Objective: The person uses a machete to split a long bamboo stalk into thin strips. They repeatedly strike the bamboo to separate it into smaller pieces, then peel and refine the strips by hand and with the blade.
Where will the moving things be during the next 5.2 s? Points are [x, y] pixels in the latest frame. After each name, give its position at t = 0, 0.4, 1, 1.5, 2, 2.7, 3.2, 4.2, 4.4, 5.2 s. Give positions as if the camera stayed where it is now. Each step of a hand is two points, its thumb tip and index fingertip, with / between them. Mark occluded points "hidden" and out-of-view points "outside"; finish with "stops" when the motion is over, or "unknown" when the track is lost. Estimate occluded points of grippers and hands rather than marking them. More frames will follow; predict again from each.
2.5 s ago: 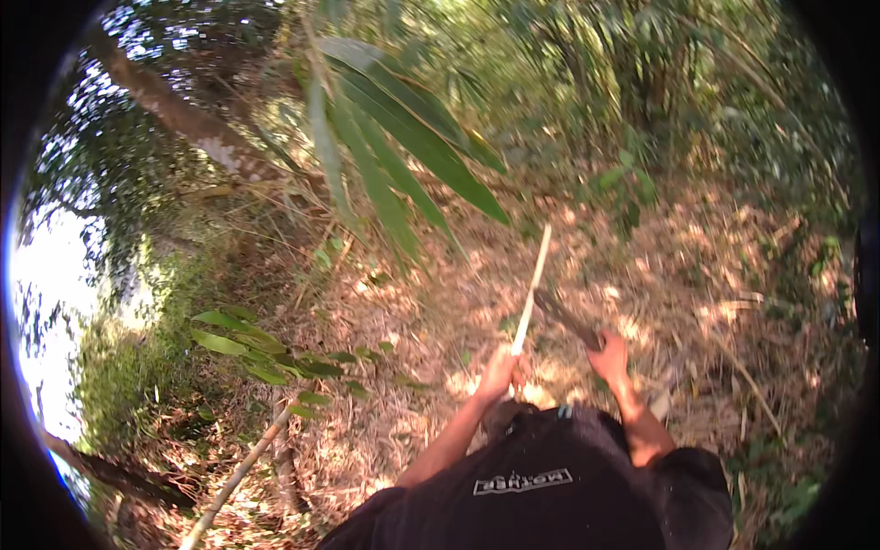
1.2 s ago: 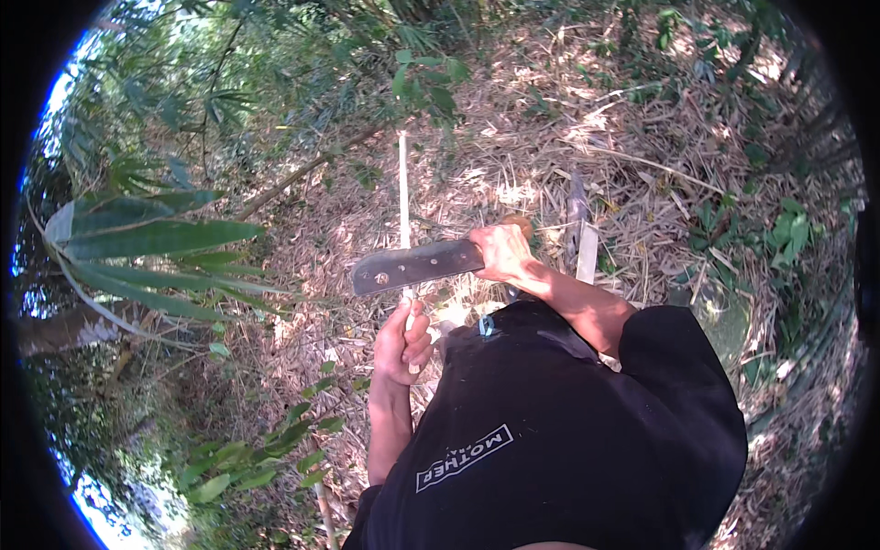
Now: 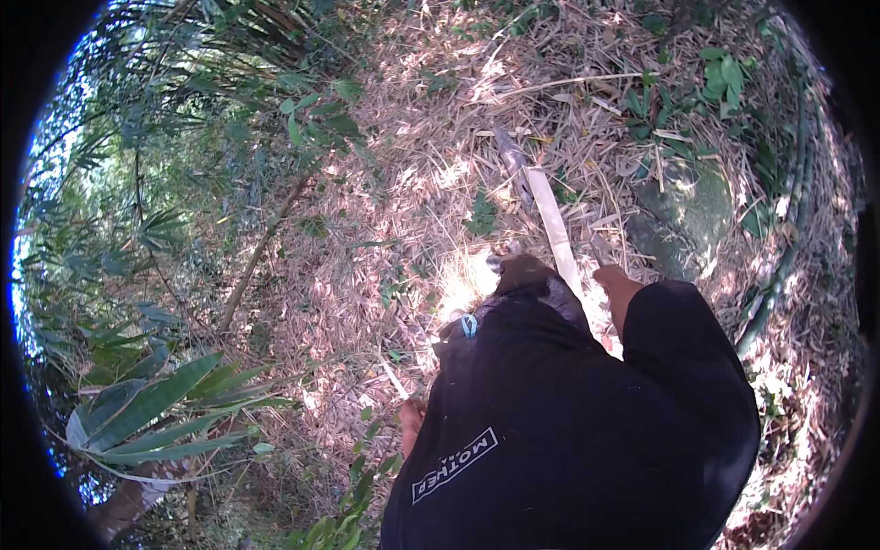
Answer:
machete with holed blade and wooden handle: [598, 261] [610, 353] [544, 411] [561, 415] [577, 435] [517, 477] [592, 436] [822, 423] hidden hidden
thin bamboo strip: [396, 382] [386, 368] [383, 330] [330, 236] hidden hidden hidden hidden hidden hidden
wide split bamboo section: [557, 241] [557, 241] [557, 241] [557, 241] [557, 241] [557, 285] [548, 310] [751, 367] [818, 351] [860, 261]
left hand: [408, 394]/[416, 398] [391, 374]/[400, 379] [380, 361]/[382, 361] [344, 282]/[329, 287] [466, 327]/[461, 331] [559, 296]/[556, 297] [557, 286]/[551, 286] [745, 319]/[738, 318] [782, 304]/[779, 304] [822, 226]/[818, 244]
right hand: [598, 275]/[601, 279] [604, 360]/[605, 363] [534, 420]/[533, 424] [555, 424]/[549, 428] [560, 444]/[552, 451] [510, 490]/[507, 496] [571, 449]/[568, 453] [807, 425]/[801, 404] unknown

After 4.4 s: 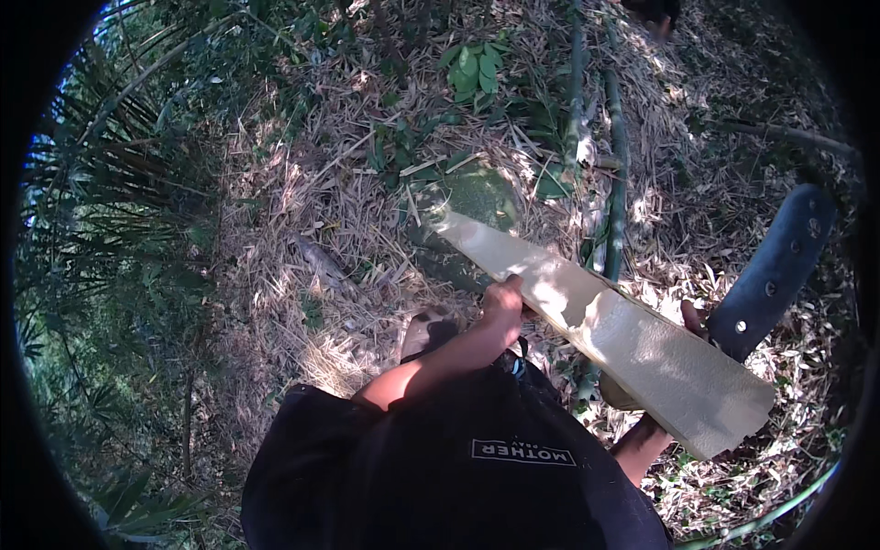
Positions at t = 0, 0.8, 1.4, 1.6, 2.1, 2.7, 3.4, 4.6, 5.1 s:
machete with holed blade and wooden handle: [747, 309] [741, 84] [623, 13] [584, 117] [551, 115] [558, 100] hidden [621, 145] [554, 186]
wide split bamboo section: [577, 305] [616, 147] [505, 52] [454, 40] [408, 29] [457, 31] [539, 54] [313, 180] [317, 204]
left hand: [519, 276]/[526, 274] [505, 169]/[519, 189] outside outside outside outside outside [127, 100]/[151, 110] [112, 191]/[131, 183]
right hand: [718, 342]/[711, 304] [719, 129]/[696, 121] [589, 29]/[593, 38] [578, 151]/[580, 153] [553, 165]/[547, 153] [563, 165]/[556, 151] unknown

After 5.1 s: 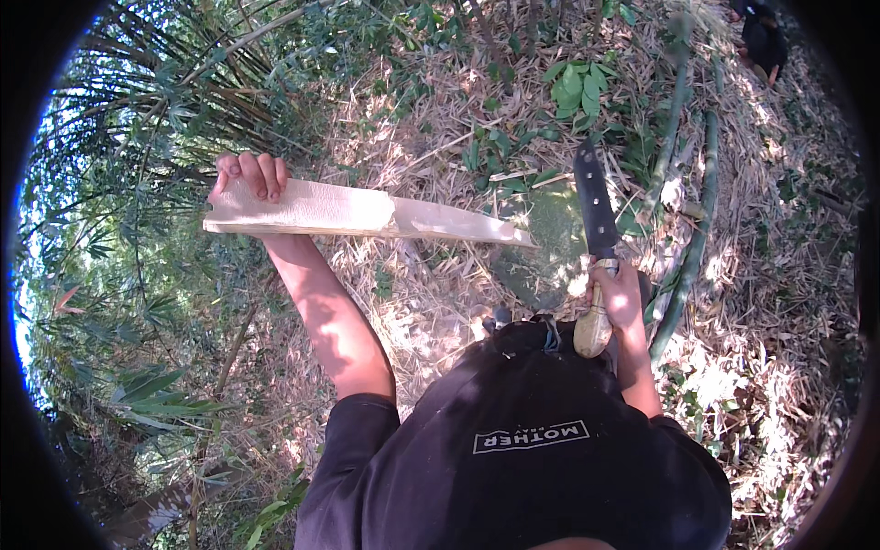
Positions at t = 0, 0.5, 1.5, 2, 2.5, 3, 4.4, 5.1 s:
machete with holed blade and wooden handle: [600, 231] [613, 215] [653, 224] [651, 235] [632, 231] [629, 232] [752, 106] [778, 111]
wide split bamboo section: [374, 213] [450, 158] [510, 115] [546, 110] [521, 126] [558, 121] [607, 166] [624, 193]
left hand: [215, 176]/[231, 177] [277, 120]/[306, 99] outside outside outside outside [621, 37]/[609, 1] [673, 74]/[657, 33]
right hand: [593, 271]/[589, 264] [604, 285]/[604, 267] [627, 289]/[632, 277] [627, 308]/[630, 293] [613, 305]/[613, 290] [613, 307]/[613, 293] [718, 191]/[715, 171] [753, 176]/[742, 164]

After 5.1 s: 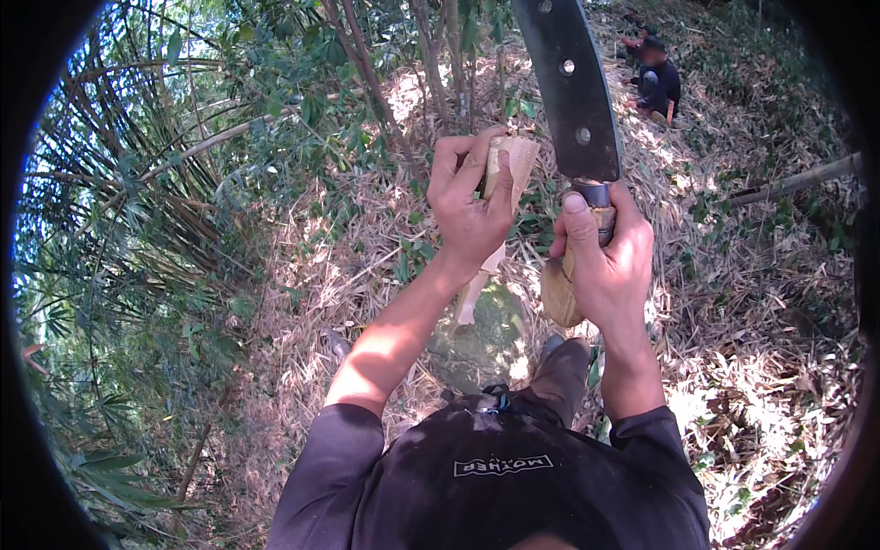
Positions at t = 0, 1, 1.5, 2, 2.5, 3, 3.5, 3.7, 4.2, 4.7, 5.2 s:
machete with holed blade and wooden handle: [583, 144] [561, 253] [513, 290] [505, 286] [521, 272] [517, 273] [531, 284] [525, 282] [525, 302] [546, 300] [592, 277]
wide split bamboo section: [492, 247] [461, 229] [462, 211] [466, 206] [460, 205] [448, 210] [438, 217] [434, 221] [433, 219] [424, 227] [431, 233]
left hand: [510, 155]/[497, 130] [452, 130]/[454, 107] [452, 105]/[460, 83] [466, 109]/[475, 87] [456, 109]/[464, 86] [444, 122]/[449, 99] [426, 130]/[431, 108] [424, 134]/[431, 110] [427, 137]/[435, 112] [416, 151]/[421, 122] [434, 161]/[440, 138]
right hand: [566, 196]/[573, 196] [543, 316]/[546, 303] [518, 343]/[525, 336] [514, 342]/[522, 334] [518, 329]/[526, 322] [515, 328]/[521, 323] [519, 340]/[525, 338] [529, 337]/[532, 334] [531, 351]/[536, 350] [520, 352]/[522, 346] [529, 330]/[531, 323]

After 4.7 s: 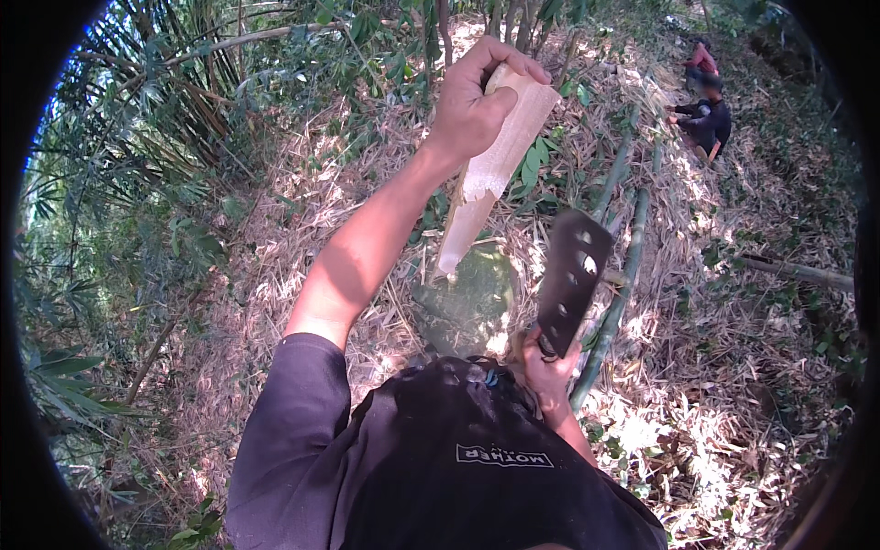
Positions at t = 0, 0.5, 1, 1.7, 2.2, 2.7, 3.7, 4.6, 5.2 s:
machete with holed blade and wooden handle: [568, 296] [620, 289] [555, 285] [616, 220] [643, 157] [651, 176] [666, 211] [664, 157] [657, 160]
wide split bamboo section: [484, 183] [488, 191] [493, 186] [520, 176] [535, 190] [542, 209] [529, 183] [553, 217] [553, 220]
left hand: [502, 99]/[522, 71] [515, 116]/[534, 96] [506, 102]/[521, 81] [522, 87]/[530, 61] [544, 116]/[547, 81] [593, 135]/[584, 99] [577, 84]/[586, 65] [604, 114]/[580, 100] [607, 119]/[579, 106]
right hand: [526, 339]/[530, 334] [542, 320]/[545, 314] [529, 331]/[535, 327] [590, 289]/[584, 285] [621, 211]/[610, 212] [628, 229]/[615, 231] [641, 257]/[625, 257] [654, 190]/[646, 195] [650, 193]/[642, 195]

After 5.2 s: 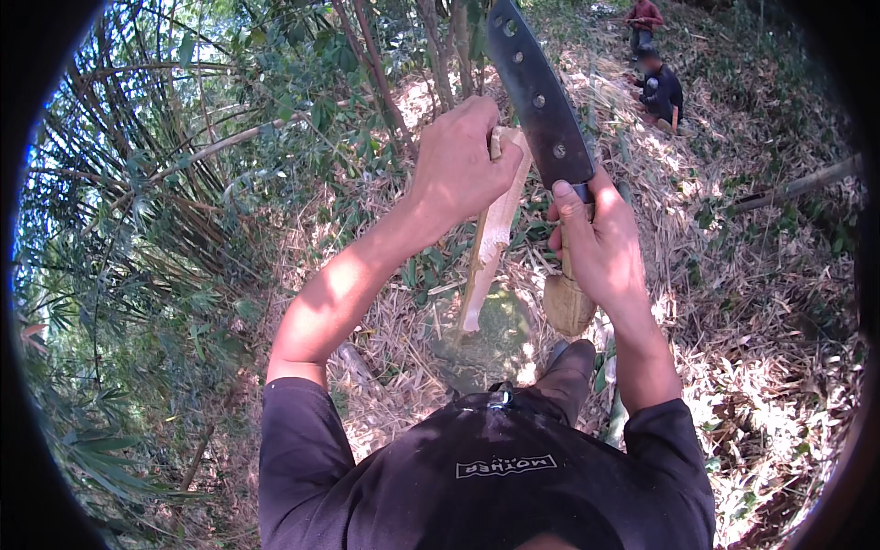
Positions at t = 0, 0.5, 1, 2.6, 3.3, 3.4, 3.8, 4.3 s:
machete with holed blade and wooden handle: [560, 151] [563, 148] [581, 143] [651, 128] [562, 154] [555, 154] [544, 170] [592, 278]
left hand: [507, 137]/[481, 137] [515, 138]/[486, 140] [517, 140]/[489, 141] [506, 148]/[483, 147] [501, 239]/[463, 195] [495, 272]/[460, 236] [472, 281]/[459, 257] [492, 263]/[481, 235]
right hand: [560, 182]/[563, 186] [562, 182]/[565, 179] [572, 174]/[576, 166] [642, 134]/[629, 136] [560, 188]/[567, 180] [555, 189]/[564, 179] [536, 191]/[546, 186] [574, 153]/[575, 138]

